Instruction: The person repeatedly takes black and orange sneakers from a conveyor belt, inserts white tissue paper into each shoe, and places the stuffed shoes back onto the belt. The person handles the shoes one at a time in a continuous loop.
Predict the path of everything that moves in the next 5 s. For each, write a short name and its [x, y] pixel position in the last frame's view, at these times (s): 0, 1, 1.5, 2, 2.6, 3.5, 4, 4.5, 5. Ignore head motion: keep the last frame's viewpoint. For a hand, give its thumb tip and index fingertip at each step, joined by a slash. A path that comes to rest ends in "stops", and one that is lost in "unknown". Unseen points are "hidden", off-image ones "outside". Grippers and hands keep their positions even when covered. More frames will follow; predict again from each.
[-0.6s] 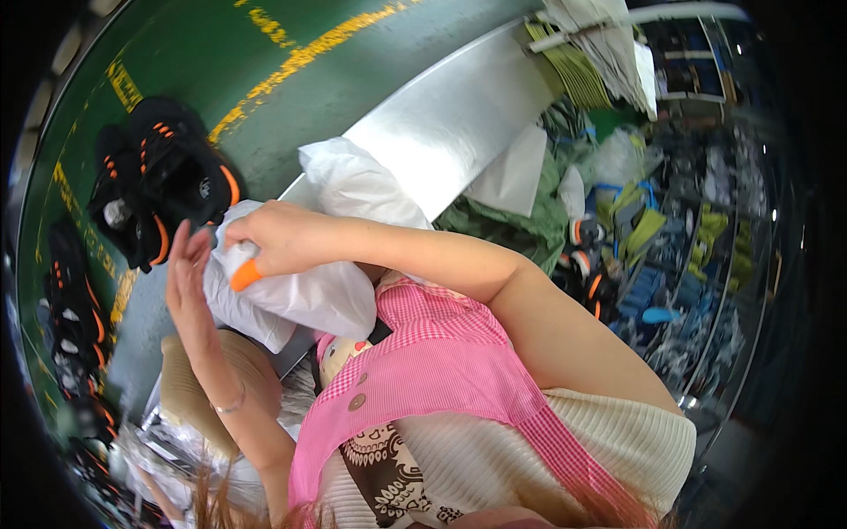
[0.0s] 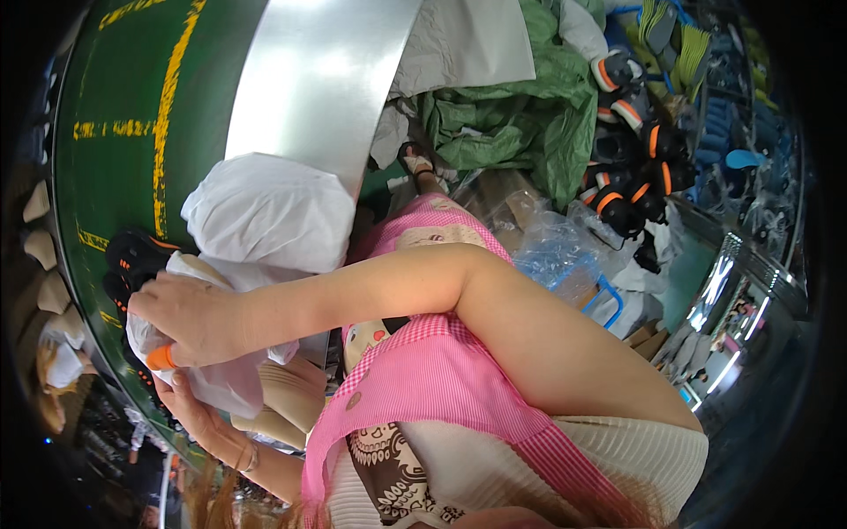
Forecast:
crumpled white tissue sheet: hidden [395, 86] [547, 49] [325, 77] [270, 132] [288, 82] [111, 137] [97, 122] [165, 53]
stack of white paper shoe forms: [201, 354] [193, 321] [190, 304] stops
single white paper shoe form: hidden [419, 216] [448, 104] hidden hidden hidden hidden hidden hidden
left hand: [171, 371]/[162, 348] [409, 210]/[407, 215] [436, 88]/[431, 89] [300, 88]/[320, 60] [175, 101]/[202, 48] [66, 83]/[136, 17] unknown
right hand: [158, 353]/[143, 305] [441, 68]/[433, 69] [526, 77]/[528, 79] [347, 15]/outside [275, 7]/outside unknown

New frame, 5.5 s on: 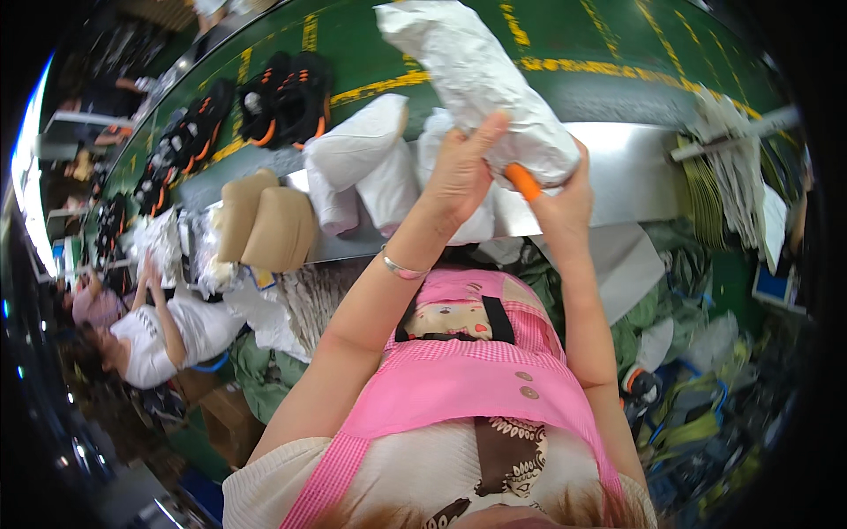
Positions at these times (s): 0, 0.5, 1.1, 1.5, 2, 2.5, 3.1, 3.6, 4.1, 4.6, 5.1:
black and orange sneaker: [304, 99] [304, 99] [329, 91] [434, 70] [432, 71] [429, 68] [432, 79] [419, 70] [417, 76] [422, 93] [399, 82]
crumpled white tissue sheet: [483, 90] [389, 87] [434, 42] [493, 51] [461, 53] [433, 66] [429, 71] [426, 70] [419, 76] hidden hidden
stack of white paper shoe forms: [357, 142] [357, 142] [357, 142] [357, 142] [357, 142] [357, 142] [357, 142] [357, 142] [357, 142] [357, 142] [387, 126]
left hand: [499, 113]/[504, 103] [341, 49]/[358, 50] [319, 79]/[332, 59] [436, 45]/[437, 38] [440, 39]/[434, 37] [430, 44]/[419, 45] [428, 46]/[426, 43] [439, 88]/[430, 109] [379, 59]/[364, 41] [403, 71]/[389, 46] [392, 168]/[379, 125]
right hand: [512, 169]/[553, 136] [414, 130]/[433, 78] [452, 67]/[486, 37] [515, 71]/[545, 60] [476, 52]/[507, 45] [438, 67]/[451, 38] [430, 65]/[440, 50] [423, 72]/[426, 42] [415, 78]/[421, 50] [416, 66]/[412, 51] [421, 101]/[423, 79]

